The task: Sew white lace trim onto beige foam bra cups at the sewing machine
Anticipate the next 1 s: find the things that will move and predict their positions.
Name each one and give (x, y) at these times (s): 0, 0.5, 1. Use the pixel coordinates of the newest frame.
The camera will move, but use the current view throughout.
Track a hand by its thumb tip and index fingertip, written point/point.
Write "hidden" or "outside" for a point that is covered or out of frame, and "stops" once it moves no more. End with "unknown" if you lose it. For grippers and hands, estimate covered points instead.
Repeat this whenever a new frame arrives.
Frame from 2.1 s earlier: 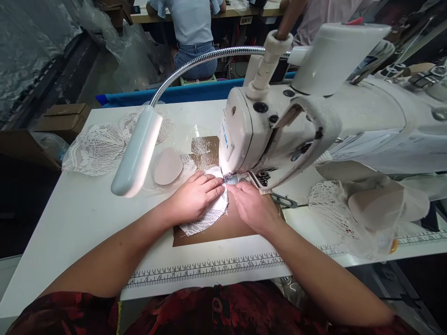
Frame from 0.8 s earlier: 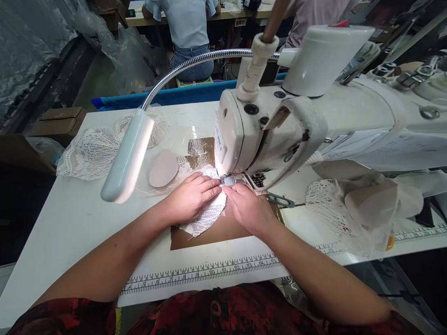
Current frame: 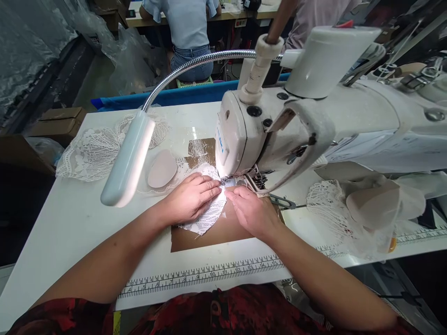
beige foam bra cup with white lace: (204, 203) (202, 196) (201, 192)
left hand: (212, 200)/(224, 191) (210, 193)/(221, 183) (209, 196)/(219, 182)

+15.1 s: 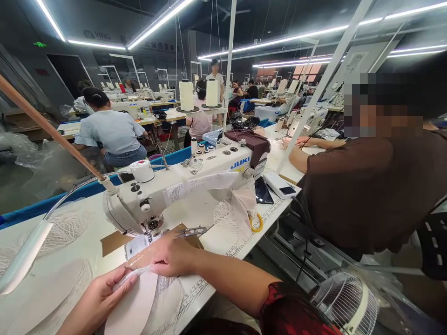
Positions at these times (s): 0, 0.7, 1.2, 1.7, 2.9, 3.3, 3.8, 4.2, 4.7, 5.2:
beige foam bra cup with white lace: (140, 301) (137, 307) (135, 309) hidden (132, 309) (132, 309) (128, 315) (130, 306) (132, 303) (138, 299)
dark metal thread snips: (194, 232) (194, 232) (189, 229) (202, 220) (177, 243) (174, 260) (169, 265) (171, 244) (171, 243) (187, 253)
left hand: (138, 280)/(135, 287) (130, 278)/(123, 293) (130, 279)/(129, 288) unknown
right hand: (154, 268)/(166, 268) (185, 247)/(181, 231) (193, 236)/(187, 234) (186, 236)/(179, 230) (153, 249)/(148, 251) (147, 270)/(146, 267) (143, 273)/(142, 273) (149, 253)/(150, 254) (144, 258)/(146, 263) (154, 268)/(152, 270)

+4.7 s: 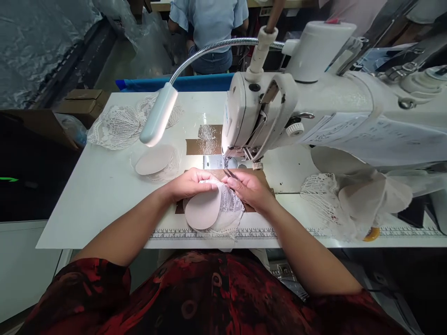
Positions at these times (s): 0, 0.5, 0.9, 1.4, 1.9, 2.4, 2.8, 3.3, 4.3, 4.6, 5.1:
beige foam bra cup with white lace: (210, 207) (213, 206) (212, 205) (211, 206) (210, 205) (217, 210) (214, 211) (209, 213) (211, 218) (210, 219) (213, 216)
dark metal thread snips: (231, 175) (239, 191) (236, 212) (236, 217) (236, 217) (242, 188) (239, 190) (228, 188) (221, 192) (220, 191) (228, 183)
left hand: (218, 186)/(219, 188) (209, 191)/(205, 190) (205, 188)/(201, 196) (201, 189)/(203, 198) (204, 189)/(203, 199) (201, 181)/(201, 174) (207, 196)/(203, 198) (217, 190)/(214, 196) (221, 199)/(210, 204) (221, 200)/(206, 204) (220, 201)/(220, 200)
right hand: (228, 180)/(223, 183) (230, 192)/(228, 193) (237, 199)/(229, 202) (236, 203)/(229, 206) (231, 204)/(231, 203) (228, 188)/(230, 192) (230, 193)/(232, 196) (230, 192)/(222, 184) (219, 197)/(217, 192) (219, 196)/(217, 193) (226, 186)/(226, 185)

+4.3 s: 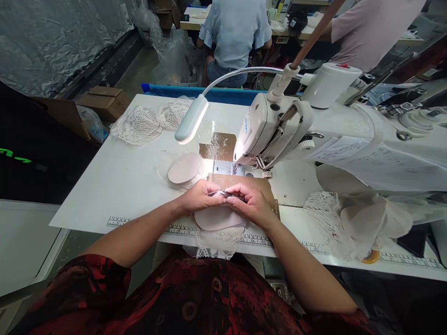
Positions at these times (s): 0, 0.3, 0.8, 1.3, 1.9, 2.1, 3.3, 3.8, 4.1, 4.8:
beige foam bra cup with white lace: (219, 217) (219, 217) (221, 216) (211, 213) (246, 228) stops
beige foam bra cup with white lace: (185, 168) (185, 168) (185, 168) (185, 171) (194, 198) (201, 202) (206, 208) (207, 210) (207, 211) (202, 208)
dark metal thread snips: (230, 195) (229, 194) (237, 187) (234, 188) (231, 189) (232, 187) (226, 191) (227, 188) (223, 190) (226, 182)
left hand: (230, 201)/(218, 205) (231, 201)/(215, 205) (229, 202)/(228, 202) (199, 170)/(199, 153) (208, 174)/(207, 178) (211, 192)/(220, 175) (223, 194)/(215, 198) (223, 195)/(219, 197) (223, 197)/(215, 200) (206, 189)/(204, 190)
right hand: (228, 199)/(225, 195) (227, 198)/(225, 196) (236, 190)/(234, 189) (224, 220)/(211, 221) (220, 198)/(219, 186) (219, 192)/(225, 196) (225, 194)/(221, 190) (228, 190)/(226, 190) (223, 193)/(221, 191) (224, 186)/(221, 191)

